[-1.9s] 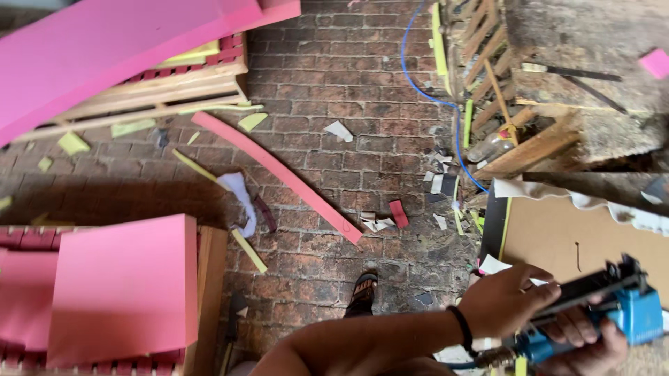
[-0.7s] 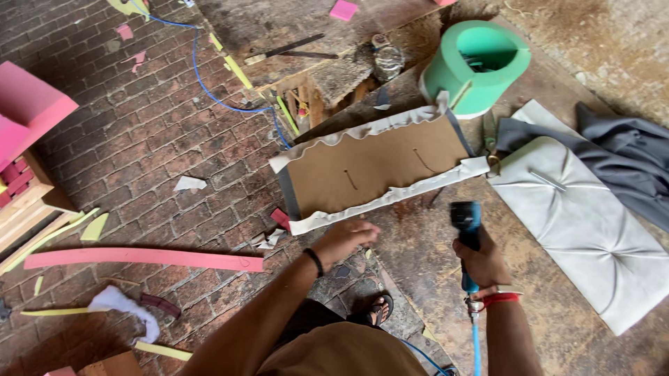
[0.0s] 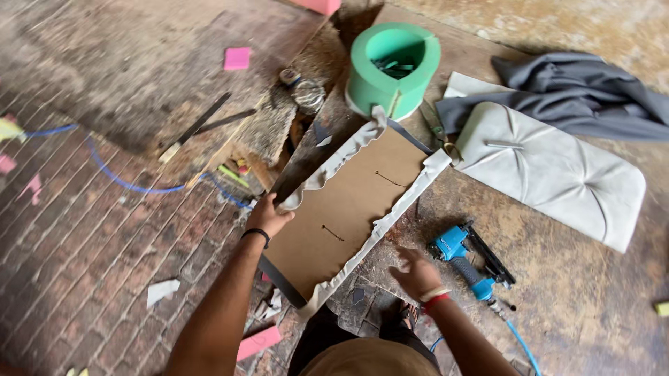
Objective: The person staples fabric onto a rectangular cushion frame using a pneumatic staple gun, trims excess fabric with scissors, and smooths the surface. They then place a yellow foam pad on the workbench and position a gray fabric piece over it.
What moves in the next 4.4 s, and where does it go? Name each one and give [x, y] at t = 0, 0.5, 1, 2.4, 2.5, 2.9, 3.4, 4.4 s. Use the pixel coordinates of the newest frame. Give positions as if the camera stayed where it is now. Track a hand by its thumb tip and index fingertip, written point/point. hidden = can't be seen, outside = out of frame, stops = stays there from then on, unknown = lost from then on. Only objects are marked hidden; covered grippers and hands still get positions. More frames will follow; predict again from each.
blue pneumatic staple gun: [469, 259] [469, 259] [469, 259] [448, 211] [431, 203] [427, 208] [421, 221] [402, 269]
fabric-edged cushion panel with brown backing: [345, 214] [368, 198] [404, 202] [379, 180] [378, 178] [377, 180] [376, 179] [380, 191]
left hand: [298, 210]/[275, 187] [354, 240]/[347, 203] [390, 232]/[386, 209] [377, 217]/[374, 168] [371, 222]/[368, 174] [368, 218]/[367, 168] [370, 219]/[371, 166] [353, 275]/[347, 225]
right hand: [390, 269]/[396, 248] [383, 220]/[379, 215] [427, 214]/[410, 209] [436, 220]/[439, 203] [421, 215]/[433, 201] [420, 221]/[422, 207] [415, 233]/[413, 215] [401, 286]/[403, 272]

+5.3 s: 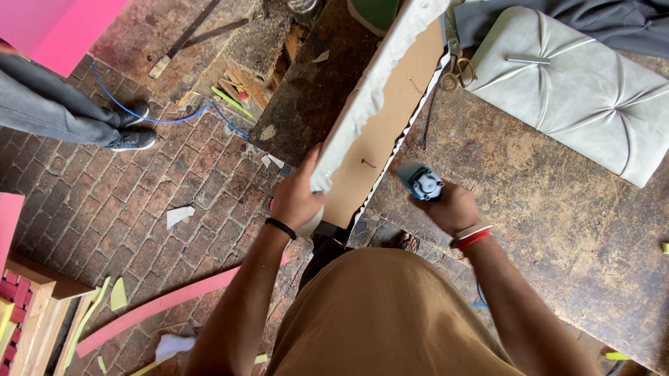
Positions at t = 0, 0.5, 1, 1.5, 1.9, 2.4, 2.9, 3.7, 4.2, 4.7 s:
blue pneumatic staple gun: [423, 185] [541, 218] [534, 225] stops
fabric-edged cushion panel with brown backing: [373, 125] [341, 155] [338, 159] [351, 174] [360, 165] [404, 175] [404, 175] [399, 173] [398, 174] [394, 169]
large brass-handled scissors: [456, 61] [456, 61] [456, 61] [457, 50] [459, 75] [371, 180] [326, 162] [333, 164] [335, 158] [356, 121]
left hand: [325, 191]/[315, 143] [261, 191]/[265, 160] [263, 164]/[264, 150] [279, 137]/[284, 124] [277, 132]/[273, 115] [307, 127]/[310, 122] [308, 135]/[309, 134] [302, 131]/[308, 132] [301, 131]/[308, 133] [308, 106]/[310, 102]
right hand: [412, 201]/[424, 191] [513, 226]/[544, 202] [457, 200]/[463, 192] [456, 91]/[463, 77] [442, 86]/[462, 84] [389, 211]/[389, 231] [327, 192]/[341, 209] [342, 196]/[358, 210] [345, 189]/[365, 203] [382, 147]/[394, 126]

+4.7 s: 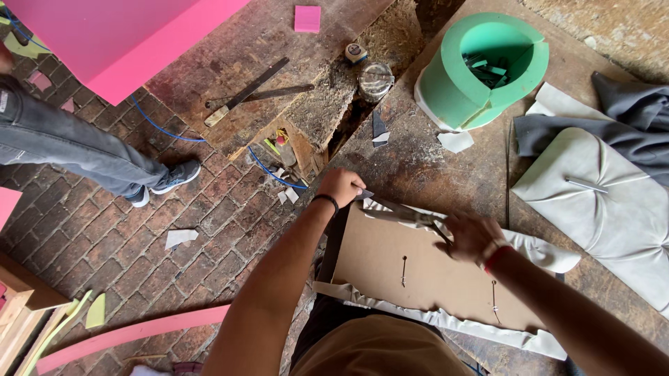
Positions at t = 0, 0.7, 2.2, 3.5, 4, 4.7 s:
fabric-edged cushion panel with brown backing: [444, 274] [442, 273] [422, 258] [422, 257] stops
large brass-handled scissors: [413, 217] [383, 207] [378, 223] [367, 218] [366, 219] [356, 257]
left hand: [363, 188]/[366, 184] [364, 186]/[367, 181] [324, 222]/[321, 220] [322, 219]/[321, 220] [320, 217]/[319, 218] [308, 236]/[305, 231]
right hand: [432, 244]/[445, 223] [384, 230]/[405, 221] [411, 236]/[423, 223] [402, 226]/[412, 211] [396, 228]/[405, 214] [385, 272]/[404, 284]

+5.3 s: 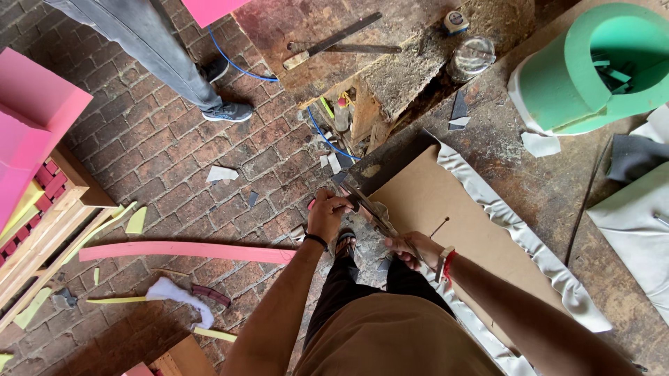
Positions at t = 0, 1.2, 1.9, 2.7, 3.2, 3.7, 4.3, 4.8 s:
blue pneumatic staple gun: outside outside outside outside hidden hidden [620, 339] outside
fabric-edged cushion panel with brown backing: [465, 251] [467, 238] [561, 165] [664, 277] [548, 207] [538, 184] [538, 185] [535, 205]
large brass-handled scissors: [376, 219] [540, 216] stops
left hand: [351, 207]/[350, 202] [397, 190]/[398, 198] [515, 147]/[509, 134] outside [668, 97]/[611, 168] [589, 136]/[559, 98] [591, 135]/[570, 90] [613, 157]/[596, 98]
right hand: [383, 240]/[402, 254] [479, 195]/[499, 183] [646, 142]/outside outside outside/[630, 179] [544, 227]/[540, 238] [585, 311]/[604, 300] outside

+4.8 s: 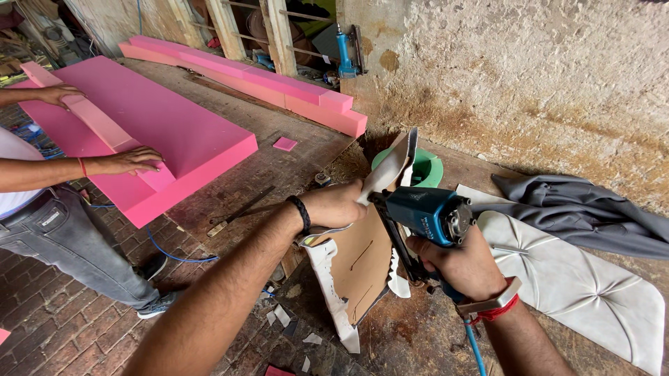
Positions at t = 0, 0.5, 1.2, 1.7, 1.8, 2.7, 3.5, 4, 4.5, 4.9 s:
blue pneumatic staple gun: [423, 228] [428, 235] [374, 324] [374, 324] [374, 324] [374, 324] [374, 324] [374, 324] [397, 333] [399, 316]
fabric-edged cushion panel with brown backing: [358, 251] [362, 253] [353, 234] [344, 241] [339, 239] [338, 238] [340, 238] [342, 244] [343, 225] [343, 222]
left hand: [364, 211]/[355, 192] [364, 216]/[357, 195] [293, 223]/[314, 195] [314, 221]/[317, 207] [291, 227]/[306, 203] [313, 224]/[315, 223] [307, 227]/[303, 218] [272, 232]/[265, 203] [318, 231]/[311, 198] [318, 233]/[308, 199]
right hand: [412, 243]/[414, 229] [419, 249]/[419, 235] [376, 273]/[382, 241] [307, 227]/[288, 195] [306, 228]/[291, 190] [309, 234]/[292, 201] [309, 239]/[315, 228] [310, 258]/[319, 254] [372, 323]/[383, 289] [394, 333]/[404, 316]

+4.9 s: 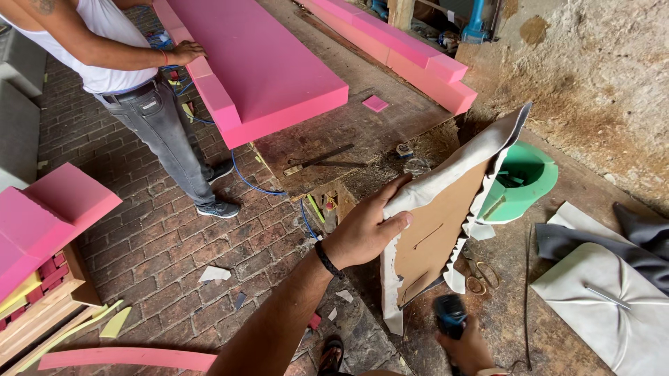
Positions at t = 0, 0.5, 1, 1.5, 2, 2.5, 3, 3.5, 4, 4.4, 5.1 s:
blue pneumatic staple gun: [452, 322] [475, 280] [507, 290] [506, 272] [528, 275] [529, 317] [498, 317] outside stops
fabric-edged cushion panel with brown backing: [439, 214] [454, 219] [461, 234] [452, 237] [450, 241] [467, 233] [449, 244] [449, 268] [511, 339] [499, 354] [486, 334]
left hand: [408, 218]/[406, 177] [412, 235]/[424, 181] [421, 223]/[446, 179] [426, 224]/[436, 177] [432, 234]/[444, 177] [430, 266]/[447, 194] [422, 254]/[420, 215] [390, 291]/[395, 256] [406, 329]/[436, 317] [495, 303]/[518, 283] [454, 316]/[462, 272]
right hand: [440, 336]/[456, 323] [455, 314]/[470, 268] [481, 315]/[495, 267] [487, 298]/[495, 257] [498, 297]/[503, 254] [487, 331]/[505, 271] [488, 341]/[499, 317] [503, 289]/[538, 259] [534, 312]/[554, 271] [506, 343]/[522, 297] [465, 319]/[484, 276]

